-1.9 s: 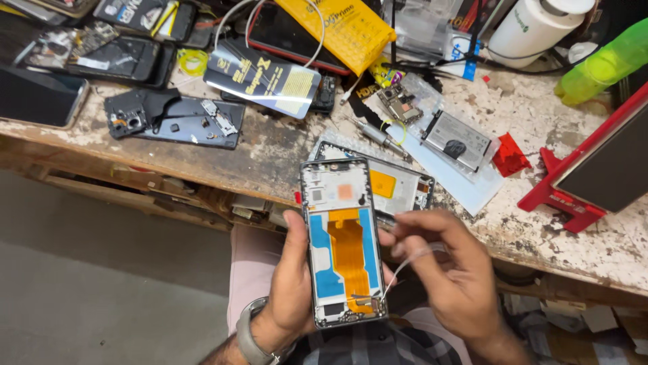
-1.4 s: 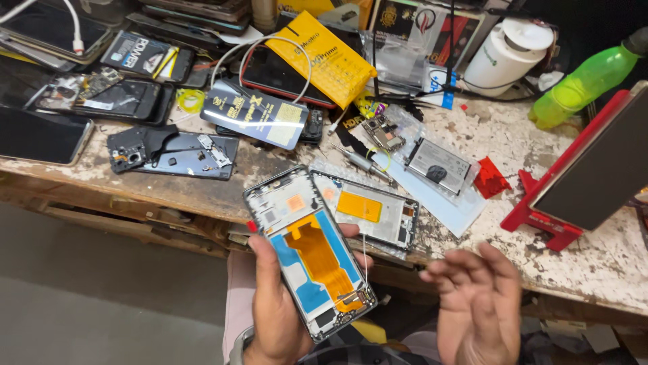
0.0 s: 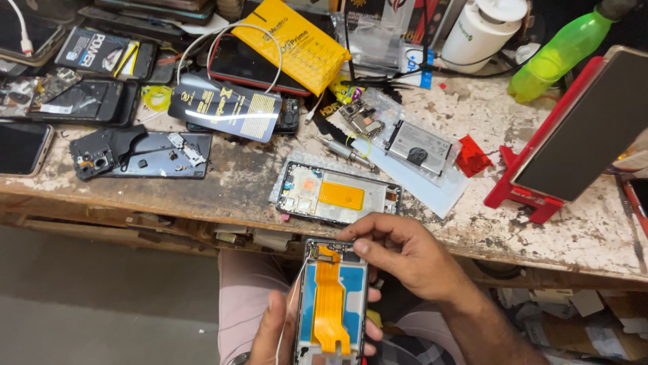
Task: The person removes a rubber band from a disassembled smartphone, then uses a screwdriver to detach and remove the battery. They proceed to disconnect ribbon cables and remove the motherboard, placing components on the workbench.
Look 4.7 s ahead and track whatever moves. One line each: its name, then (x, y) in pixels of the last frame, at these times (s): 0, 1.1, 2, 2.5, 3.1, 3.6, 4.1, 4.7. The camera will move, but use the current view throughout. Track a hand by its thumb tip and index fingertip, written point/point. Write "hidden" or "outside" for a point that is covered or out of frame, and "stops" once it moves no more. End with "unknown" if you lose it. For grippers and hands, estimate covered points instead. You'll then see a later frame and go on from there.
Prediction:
opened smartphone frame with orange ribbon cable and blue adhesive: (333, 307) (328, 294) (316, 298) (336, 301) (338, 303) (336, 302) (335, 304) (340, 307)
left hand: (268, 289)/(342, 263) (267, 286)/(330, 254) (244, 273)/(324, 247) (265, 279)/(337, 252) (277, 284)/(336, 261) (265, 277)/(349, 260) (259, 275)/(343, 257) (264, 279)/(352, 263)
right hand: (359, 247)/(342, 238) (386, 284)/(389, 273) (414, 305)/(397, 298) (348, 273)/(345, 246) (327, 267)/(326, 238) (359, 260)/(356, 232) (386, 265)/(385, 241) (366, 263)/(361, 246)

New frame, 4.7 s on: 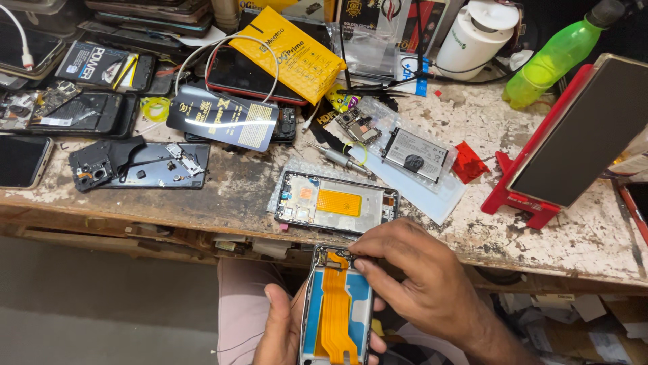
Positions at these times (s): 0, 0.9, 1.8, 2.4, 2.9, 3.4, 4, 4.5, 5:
opened smartphone frame with orange ribbon cable and blue adhesive: (337, 312) (341, 316) (347, 318) (344, 317) (347, 315) (358, 316) (353, 315) (353, 320) (356, 324)
left hand: (261, 285)/(349, 268) (273, 293)/(348, 271) (287, 302)/(349, 269) (274, 290)/(356, 272) (278, 287)/(355, 272) (284, 285)/(361, 273) (284, 282)/(351, 270) (289, 288)/(351, 278) (294, 293)/(349, 280)
right hand: (362, 268)/(357, 251) (360, 281)/(363, 265) (356, 278)/(355, 265) (407, 268)/(411, 255) (472, 332)/(436, 345) (417, 349)/(430, 356) (374, 343)/(370, 320) (376, 337)/(370, 318) (369, 338)/(377, 317)

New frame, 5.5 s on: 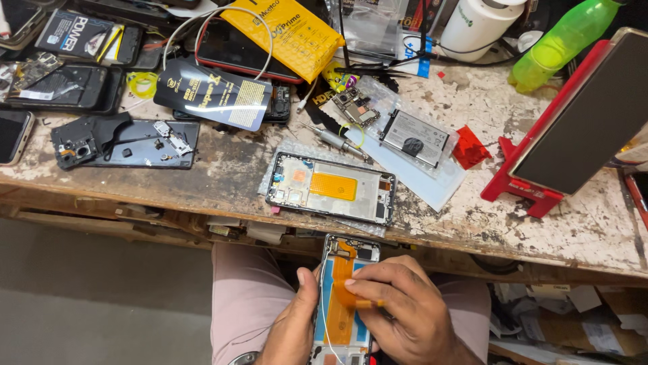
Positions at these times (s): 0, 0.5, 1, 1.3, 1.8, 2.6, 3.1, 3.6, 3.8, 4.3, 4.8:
left hand: (300, 270)/(346, 266) (307, 272)/(347, 273) (306, 272)/(353, 272) (305, 272)/(351, 268) (302, 276)/(336, 268) (304, 281)/(334, 270) (300, 278)/(358, 270) (301, 278)/(360, 273) (299, 281)/(354, 268) (300, 278)/(361, 274) (302, 278)/(359, 274)
right hand: (359, 306)/(355, 282) (360, 294)/(365, 281) (361, 295)/(374, 281) (370, 303)/(373, 285) (365, 310)/(360, 291) (368, 306)/(363, 283) (380, 271)/(382, 255) (377, 275)/(374, 254) stops

